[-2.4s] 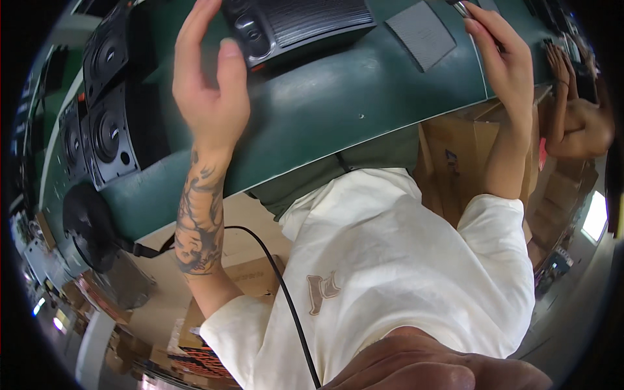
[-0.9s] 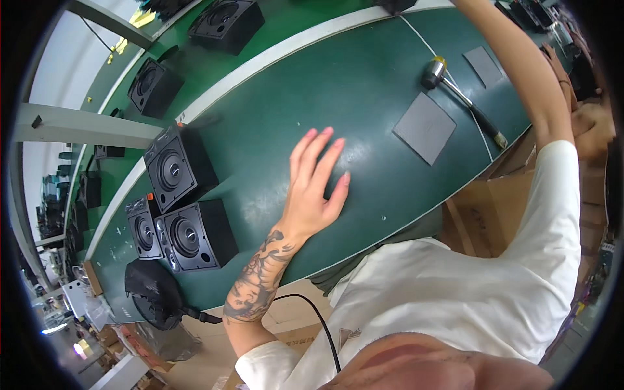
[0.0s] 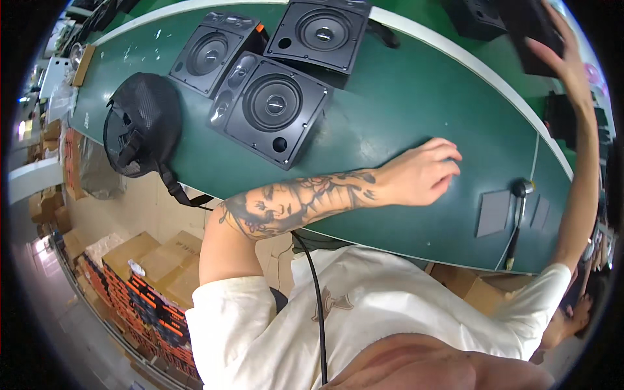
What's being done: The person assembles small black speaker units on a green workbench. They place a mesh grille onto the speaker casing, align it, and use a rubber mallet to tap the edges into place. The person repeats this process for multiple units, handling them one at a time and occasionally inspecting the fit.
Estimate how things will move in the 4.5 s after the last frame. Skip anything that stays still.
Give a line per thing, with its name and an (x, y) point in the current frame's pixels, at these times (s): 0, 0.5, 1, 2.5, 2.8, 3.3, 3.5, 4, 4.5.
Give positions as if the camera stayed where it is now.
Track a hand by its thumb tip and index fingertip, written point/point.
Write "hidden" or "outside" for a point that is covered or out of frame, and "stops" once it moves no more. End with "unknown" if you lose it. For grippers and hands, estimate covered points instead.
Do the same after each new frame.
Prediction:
black speaker unit: (531, 34) (283, 20) (289, 21) stops
black speaker unit: (478, 16) (478, 16) (484, 23) (462, 187) (455, 178) (450, 172) (451, 171) (446, 176) (461, 154)
black mesh grille: (493, 213) (493, 213) (493, 213) (512, 233) (456, 173) (449, 175) (452, 177) (445, 180) (467, 153)
left hand: (444, 178)/(454, 173) (436, 169)/(446, 168) (433, 165)/(446, 160) (425, 140)/(433, 103) (427, 136)/(429, 93) (427, 150)/(422, 90) (430, 149)/(418, 86) (429, 125)/(432, 96) (429, 127)/(414, 78)
right hand: (521, 41)/outside (263, 60)/outside (468, 17)/(492, 1) (541, 235)/(557, 196) (494, 186)/(496, 154) (485, 180)/(491, 154) (474, 172)/(488, 143) (429, 209)/(432, 175) (489, 172)/(499, 147)

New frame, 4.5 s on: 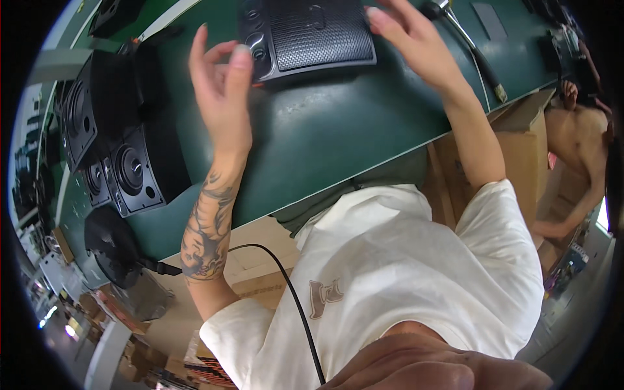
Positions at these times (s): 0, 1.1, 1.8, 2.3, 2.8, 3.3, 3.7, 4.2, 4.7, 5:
black speaker unit: (307, 37) (271, 26) (301, 25) (309, 37) (306, 45) (302, 47) (301, 45) (305, 40) (297, 72) (320, 66)
black mesh grille: (319, 29) (277, 25) (319, 39) (325, 45) (327, 48) (322, 52) (322, 50) (324, 47) (304, 62) (329, 59)
left hand: (245, 52)/(210, 31) (279, 76)/(214, 33) (303, 74)/(211, 19) (279, 48)/(206, 14) (287, 20)/outside (271, 40)/(196, 16) (279, 34)/(204, 10) (287, 35)/(217, 12) (259, 41)/(239, 25) (299, 69)/(303, 35)
right hand: (367, 22)/outside (329, 55)/outside (354, 22)/outside (349, 14)/outside (359, 0)/outside (352, 5)/outside (352, 12)/outside (356, 1)/outside (378, 10)/outside (449, 24)/(451, 15)

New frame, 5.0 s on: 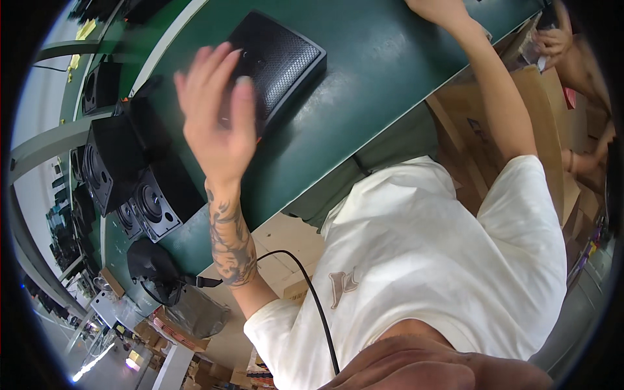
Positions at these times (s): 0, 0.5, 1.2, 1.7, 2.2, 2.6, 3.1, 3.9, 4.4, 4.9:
black speaker unit: (265, 74) (261, 72) (262, 82) (253, 104) (257, 96) (256, 74) (259, 67) (256, 73) (267, 65) (240, 83)
black mesh grille: (270, 64) (273, 64) (275, 73) (258, 100) (264, 84) (272, 66) (267, 59) (258, 62) (268, 59) hidden
rubber mallet with yellow tip: outside (334, 10) (360, 23) (329, 53) (289, 50) (262, 51) (246, 17) (388, 0) (399, 19) (405, 19)
left hand: (248, 83)/(239, 55) (278, 97)/(265, 59) (256, 90)/(259, 54) (244, 80)/(243, 45) (208, 107)/(204, 82) (279, 134)/(289, 121) (289, 135)/(296, 124) (268, 141)/(282, 125) (256, 98)/(220, 39) (159, 90)/(196, 36)
right hand: outside outside (365, 40)/(352, 26) (327, 88)/(291, 68) (297, 31)/(296, 17) (252, 56)/(244, 41) (220, 24)/(236, 14) outside (370, 20)/(367, 5) (387, 83)/(366, 22)

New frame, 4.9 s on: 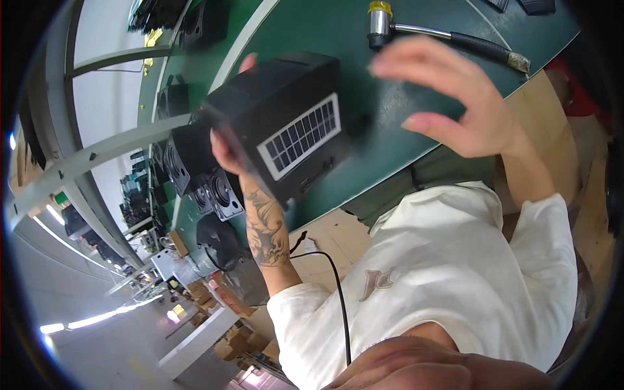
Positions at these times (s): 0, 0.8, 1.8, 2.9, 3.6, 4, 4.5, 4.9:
black speaker unit: (281, 125) outside outside hidden hidden hidden hidden hidden
black speaker unit: (203, 24) (203, 24) (333, 148) (353, 126) (391, 110) (394, 108) (397, 106) (380, 110)
left hand: (215, 136)/(245, 75) (267, 99)/(287, 78) (246, 107)/(260, 79) (284, 129)/(279, 105) (290, 122)/(295, 92) (294, 122)/(296, 94) (294, 107)/(294, 97) (287, 114)/(285, 100)
right hand: (405, 126)/(372, 71) outside (365, 171)/(255, 158) (431, 3)/outside (369, 163)/(317, 123) (368, 159)/(320, 121) (368, 156)/(319, 127) (364, 138)/(329, 106)

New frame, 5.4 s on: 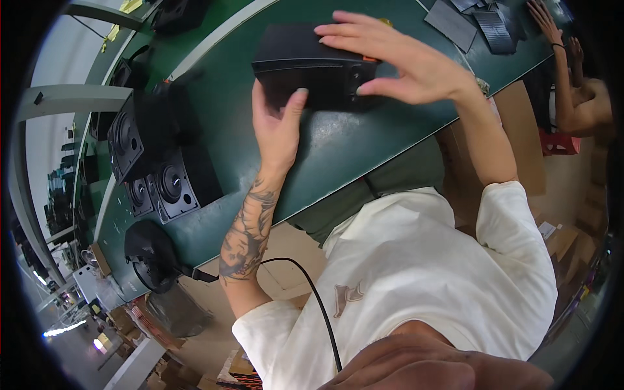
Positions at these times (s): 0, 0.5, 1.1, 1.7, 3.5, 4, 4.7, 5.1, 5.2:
black speaker unit: (315, 68) (318, 60) (312, 81) (306, 81) (311, 77) (307, 77) stops
black mesh grille: (307, 86) (311, 79) (317, 85) (315, 84) (320, 79) (318, 79) (321, 80) (315, 87) (314, 87)
left hand: (300, 90)/(267, 64) (270, 64)/(257, 33) (287, 65)/(251, 37) (275, 79)/(246, 43) (282, 71)/(239, 39) (280, 76)/(237, 41) (289, 78)/(263, 51) (277, 86)/(234, 53) (279, 88)/(232, 56)
right hand: (363, 86)/(326, 39) (335, 76)/(348, 21) (339, 71)/(352, 5) (338, 61)/(352, 4) (330, 39)/(360, 4) (333, 47)/(350, 8) (334, 52)/(343, 19) (335, 59)/(353, 16) (336, 62)/(352, 15)

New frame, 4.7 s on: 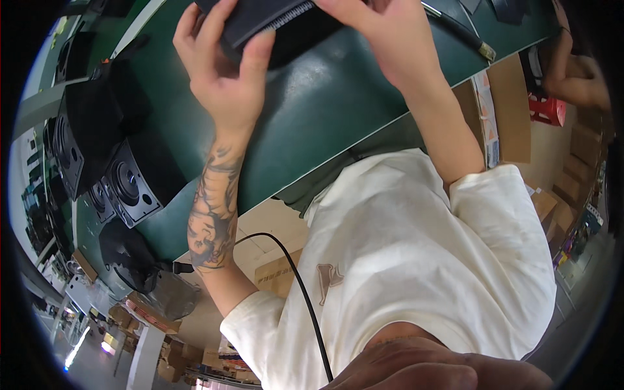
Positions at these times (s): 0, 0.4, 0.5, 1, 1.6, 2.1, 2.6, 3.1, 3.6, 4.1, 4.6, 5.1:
black speaker unit: (278, 24) (281, 25) (279, 24) (278, 26) (271, 41) (274, 46) (275, 24) (290, 42) (289, 42) (292, 41) (287, 40) (293, 40)
black mesh grille: (300, 33) (292, 42) (291, 43) (290, 42) (286, 47) (287, 48) (288, 32) (277, 51) (276, 46) (282, 46) (284, 40) (291, 37)
rubber mallet with yellow tip: (447, 21) (447, 21) (447, 21) (447, 21) (447, 21) (447, 21) (447, 21) (447, 21) (426, 0) outside outside (205, 29)
left hand: (256, 33)/(218, 1) (239, 44)/(180, 10) (242, 47)/(178, 14) (241, 45)/(171, 11) (238, 46)/(177, 8) (248, 29)/outside (236, 36)/(208, 0) (199, 38)/(206, 21) (207, 35)/(221, 19) (209, 29)/(214, 8) (240, 42)/(205, 8) (244, 38)/(223, 8)
right hand: outside (323, 5)/outside (324, 9)/outside (309, 8)/outside (315, 4)/outside outside outside outside outside outside outside (241, 2)/outside

